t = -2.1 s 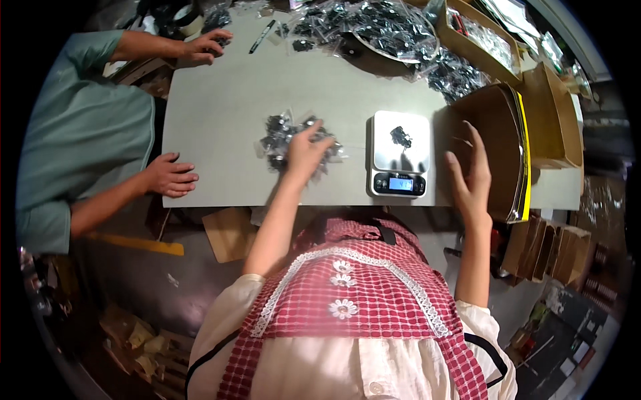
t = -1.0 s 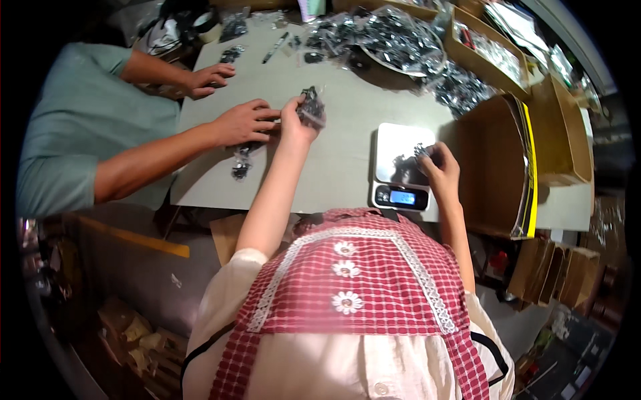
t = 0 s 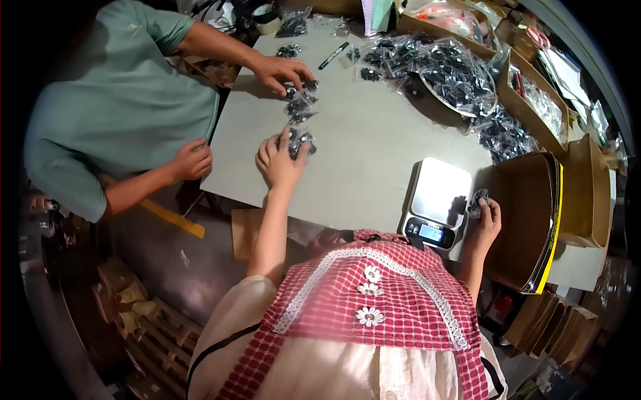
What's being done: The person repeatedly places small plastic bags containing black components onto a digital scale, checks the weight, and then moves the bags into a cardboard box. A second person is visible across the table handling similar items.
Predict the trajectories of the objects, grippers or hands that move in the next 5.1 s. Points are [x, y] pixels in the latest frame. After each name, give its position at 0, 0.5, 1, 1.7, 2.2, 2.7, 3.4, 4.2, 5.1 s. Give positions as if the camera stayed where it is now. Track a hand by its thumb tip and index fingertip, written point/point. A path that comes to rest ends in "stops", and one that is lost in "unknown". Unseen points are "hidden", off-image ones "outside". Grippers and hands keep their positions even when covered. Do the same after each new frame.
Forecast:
small bag of black parts: [480, 200] [480, 177] [438, 191] [438, 191] [438, 192] [385, 179] [393, 175] hidden hidden
small bag of black parts: hidden hidden hidden [467, 150] [481, 188] [442, 179] [442, 179] [441, 178] [394, 160]
small bag of black parts: hidden hidden hidden hidden hidden hidden [496, 176] [488, 192] [442, 183]
left hand: [307, 147]/[289, 132] [331, 167]/[331, 150] [353, 168]/[348, 148] [369, 176]/[377, 170] [437, 201]/[437, 174] [376, 178]/[387, 161] [401, 168]/[407, 160] [441, 180]/[444, 163] [391, 143]/[399, 146]
right hand: [482, 201]/[483, 199] [480, 185]/[485, 179] [489, 197]/[495, 185] [462, 153]/[473, 149] [491, 177]/[486, 177] [483, 153]/[488, 144] [493, 173]/[497, 173] [496, 193]/[500, 180] [491, 179]/[502, 170]

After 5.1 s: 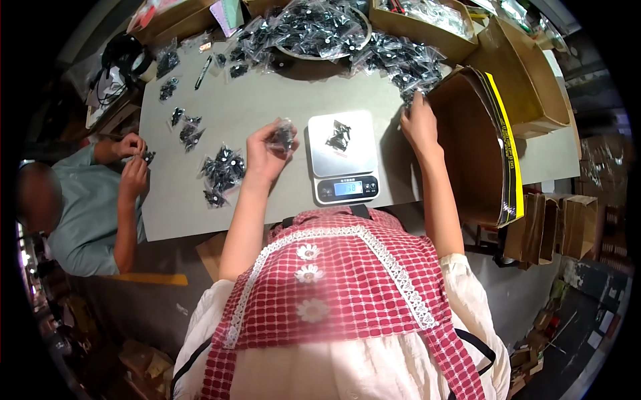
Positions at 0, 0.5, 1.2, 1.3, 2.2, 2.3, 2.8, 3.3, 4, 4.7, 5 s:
small bag of black parts: [282, 137] [302, 156] hidden hidden hidden hidden hidden hidden hidden hidden hidden
small bag of black parts: [340, 135] [340, 135] [343, 133] [335, 135] [306, 168] hidden hidden hidden hidden hidden hidden
small bag of black parts: [411, 97] [394, 107] [401, 120] [368, 135] [346, 152] [346, 152] [320, 149] [193, 126] hidden hidden hidden
small bag of black parts: hidden hidden [402, 101] [402, 101] [435, 116] [435, 121] [339, 142] stops
small bag of black parts: hidden hidden hidden hidden hidden hidden hidden [394, 91] [402, 101] [402, 127] [398, 126]
left hand: [273, 123]/[283, 122] [313, 134]/[311, 125] [342, 140]/[333, 122] [333, 142]/[327, 127] [325, 141]/[329, 143] [341, 144]/[342, 137] [315, 144]/[317, 140] [180, 118]/[182, 114] [269, 163]/[259, 145] [331, 151]/[356, 134] [338, 152]/[344, 144]
right hand: [403, 107]/[412, 94] [397, 103]/[397, 99] [397, 123]/[401, 111] [382, 125]/[387, 109] [435, 114]/[439, 106] [438, 118]/[441, 109] [386, 125]/[391, 106] [389, 100]/[396, 82] [396, 101]/[401, 95] [415, 127]/[409, 125] [411, 125]/[406, 124]

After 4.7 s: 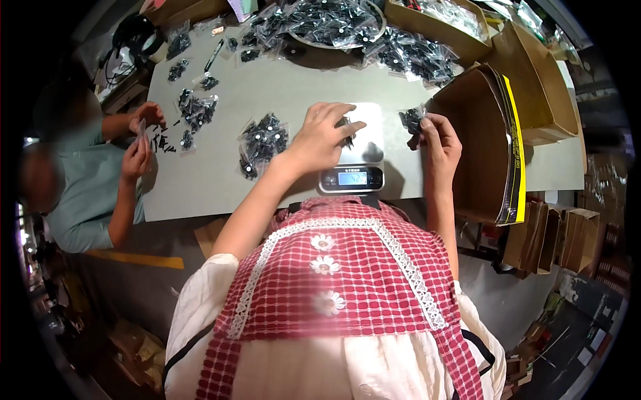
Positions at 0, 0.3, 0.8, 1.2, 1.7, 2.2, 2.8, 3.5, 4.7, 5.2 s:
small bag of black parts: [346, 132] [346, 127] [344, 125] [351, 108] [352, 123] [343, 139] [343, 139] [336, 131] hidden hidden
small bag of black parts: [412, 120] [408, 119] [392, 116] [425, 127] [425, 128] [426, 129] [430, 133] [397, 126] [352, 126] [326, 150]
small bag of black parts: hidden hidden hidden hidden hidden hidden hidden hidden [417, 106] [346, 126]
left hand: [338, 139]/[365, 125] [345, 141]/[352, 134] [349, 131]/[334, 123] [344, 113]/[337, 107] [347, 128]/[340, 124] [339, 115]/[332, 115] [340, 118]/[331, 118] [337, 137]/[331, 128] [345, 128]/[345, 106] [321, 128]/[321, 128]
right hand: [425, 121]/[420, 119] [421, 119]/[416, 118] [404, 116]/[398, 116] [440, 127]/[433, 127] [438, 129]/[433, 129] [438, 130]/[433, 131] [440, 133]/[436, 133] [406, 130]/[402, 125] [419, 107]/[419, 110] [400, 91]/[401, 83]

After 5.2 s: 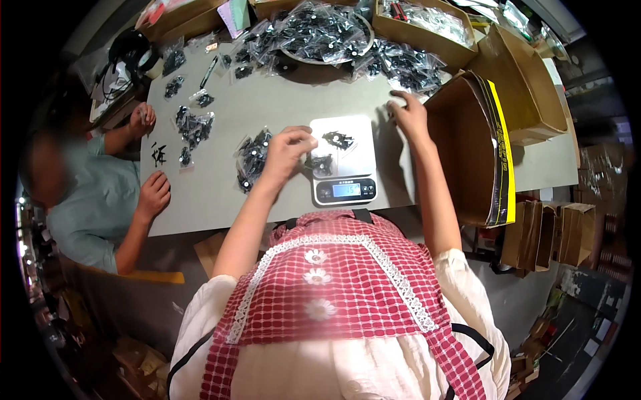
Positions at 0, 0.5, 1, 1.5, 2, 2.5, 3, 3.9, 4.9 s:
small bag of black parts: [319, 164] [313, 159] [286, 149] hidden hidden hidden hidden hidden hidden
small bag of black parts: [339, 140] [339, 140] [339, 140] [341, 139] [299, 146] [278, 154] hidden hidden hidden
small bag of black parts: hidden [398, 84] [406, 127] [407, 127] [349, 142] [349, 142] [348, 141] [262, 147] hidden
small bag of black parts: hidden hidden hidden hidden hidden hidden [404, 127] [346, 134] [255, 147]
small bag of black parts: hidden hidden hidden hidden hidden hidden [395, 94] [392, 102] [337, 127]
left hand: [315, 142]/[314, 143] [325, 160]/[306, 160] [292, 135]/[295, 125] [340, 138]/[341, 115] [297, 141]/[301, 142] [281, 147]/[284, 133] [349, 145]/[347, 124] [268, 150]/[261, 135] [262, 145]/[256, 137]
right hand: [390, 102]/[390, 94] [396, 100]/[396, 95] [419, 119]/[407, 113] [418, 109]/[407, 108] [377, 95]/[385, 83] [393, 87]/[397, 84] [418, 121]/[412, 122] [393, 104]/[393, 95] [390, 99]/[403, 80]

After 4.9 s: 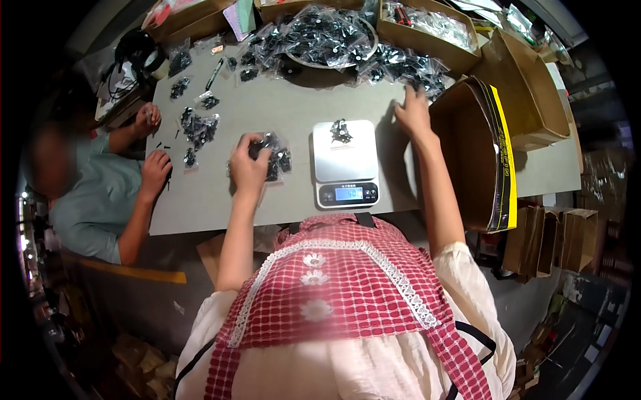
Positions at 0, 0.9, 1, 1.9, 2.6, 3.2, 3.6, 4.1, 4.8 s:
small bag of black parts: [340, 131] [340, 131] [342, 130] [257, 153] hidden hidden hidden hidden hidden
small bag of black parts: hidden [420, 107] [411, 114] [349, 148] [348, 148] hidden hidden hidden hidden
small bag of black parts: hidden hidden hidden [405, 100] [387, 131] [341, 152] [341, 152] [299, 144] hidden
small bag of black parts: hidden hidden hidden hidden [416, 112] [408, 116] [412, 134] [354, 153] [354, 153]
left hand: [266, 148]/[260, 140] [329, 128]/[329, 106] [342, 134]/[346, 110] [261, 156]/[255, 135] [344, 143]/[342, 138] [247, 139]/[244, 130] [326, 147]/[324, 128] [301, 147]/[296, 136] [268, 155]/[246, 132]
right hand: [394, 103]/[407, 85] [419, 104]/[415, 97] [415, 114]/[411, 108] [404, 102]/[409, 101] [398, 135]/[393, 124] [404, 117]/[413, 113] [417, 136]/[418, 132] [398, 114]/[407, 97] [409, 111]/[414, 100]

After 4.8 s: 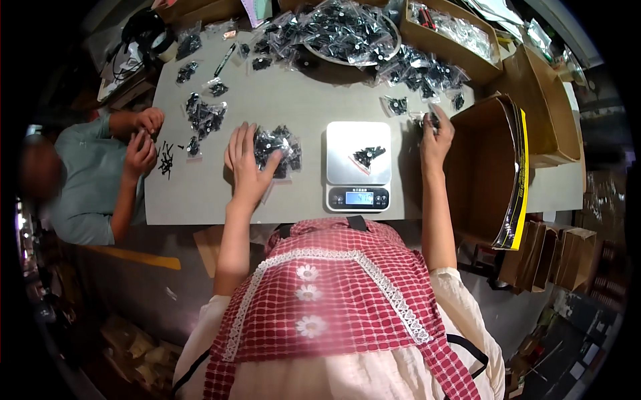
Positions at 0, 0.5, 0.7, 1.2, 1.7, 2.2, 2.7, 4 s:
small bag of black parts: [368, 156] [363, 152] [320, 141] hidden hidden hidden hidden hidden
small bag of black parts: [431, 120] [417, 143] [387, 153] [361, 163] [361, 163] [303, 140] hidden hidden
small bag of black parts: [396, 105] [396, 105] [396, 105] [393, 104] [423, 123] [362, 144] [362, 144] hidden
small bag of black parts: hidden [420, 125] [420, 125] [420, 124] [421, 124] [421, 124] [424, 138] [360, 146]
left hand: [277, 150]/[254, 125] [362, 158]/[359, 142] [323, 147]/[323, 136] [265, 146]/[260, 128] [353, 162]/[376, 144] [309, 143]/[301, 131] [310, 123]/[302, 105] [284, 137]/[282, 123]
right hand: [424, 116]/[431, 105] [409, 146]/[413, 134] [393, 146]/[387, 138] [395, 116]/[398, 97] [425, 128]/[429, 126] [408, 133]/[421, 118] [424, 138]/[430, 132] [417, 108]/[431, 94]

